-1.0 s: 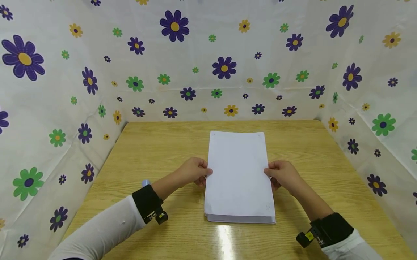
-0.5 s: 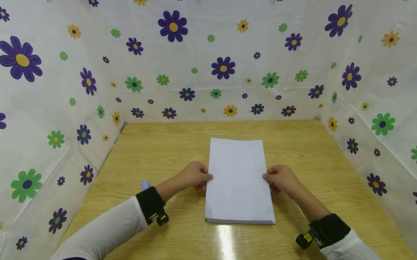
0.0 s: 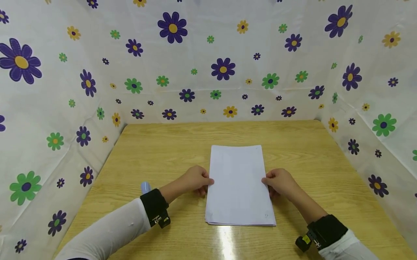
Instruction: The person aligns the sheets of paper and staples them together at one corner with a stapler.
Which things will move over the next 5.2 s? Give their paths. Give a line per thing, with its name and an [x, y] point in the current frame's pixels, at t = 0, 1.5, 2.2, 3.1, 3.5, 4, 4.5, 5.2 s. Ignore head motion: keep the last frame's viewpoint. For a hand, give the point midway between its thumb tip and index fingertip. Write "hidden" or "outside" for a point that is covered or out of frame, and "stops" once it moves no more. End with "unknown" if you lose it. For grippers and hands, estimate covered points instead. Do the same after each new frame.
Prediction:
stack of white paper sheets: [238, 183] [239, 185] [239, 185] [239, 183] [239, 183] [237, 180] [235, 177] [231, 149]
left hand: [204, 180] [204, 181] [203, 168] [209, 167] [211, 167] [209, 165] [207, 165] [199, 143]
right hand: [253, 178] [258, 174] [261, 167] [258, 167] [257, 168] [254, 168] [253, 167] [248, 141]

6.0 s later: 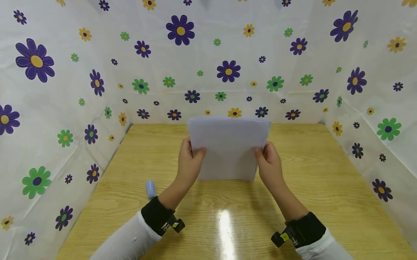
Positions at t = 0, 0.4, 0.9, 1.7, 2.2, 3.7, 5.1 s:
stack of white paper sheets: [229, 150] [228, 150] [232, 131] [229, 144] [234, 135] [229, 145] [229, 159]
left hand: [196, 141] [196, 142] [195, 126] [198, 142] [198, 135] [196, 156] [197, 170]
right hand: [247, 143] [247, 144] [252, 129] [246, 139] [254, 129] [243, 153] [242, 173]

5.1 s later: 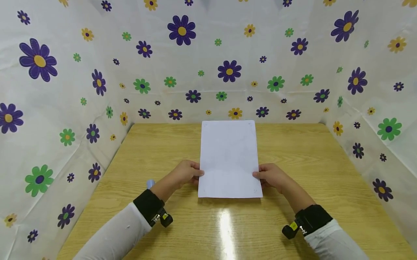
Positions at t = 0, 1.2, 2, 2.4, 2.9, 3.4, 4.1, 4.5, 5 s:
small light blue stapler: [150, 185] hidden [153, 192] [165, 181] [178, 174] [191, 171] [197, 171] [200, 175] [203, 184]
left hand: [198, 170] [181, 169] [152, 183] [159, 176] [173, 171] [186, 168] [193, 169] [196, 172] [197, 182]

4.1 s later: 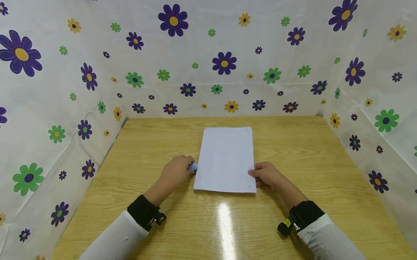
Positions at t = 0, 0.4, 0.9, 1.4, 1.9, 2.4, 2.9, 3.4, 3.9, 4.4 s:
small light blue stapler: [192, 167] [195, 170] [197, 180] [196, 184] [196, 185] hidden hidden hidden hidden hidden
left hand: [188, 165] [191, 168] [193, 178] [191, 184] [193, 182] [218, 173] [223, 179] stops

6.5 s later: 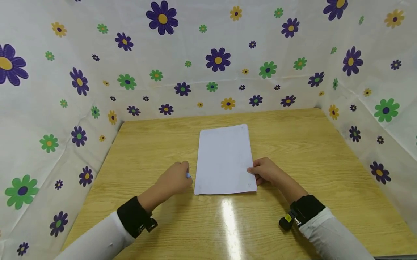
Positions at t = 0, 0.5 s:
small light blue stapler: [188, 176] [190, 163]
left hand: [183, 175] [185, 156]

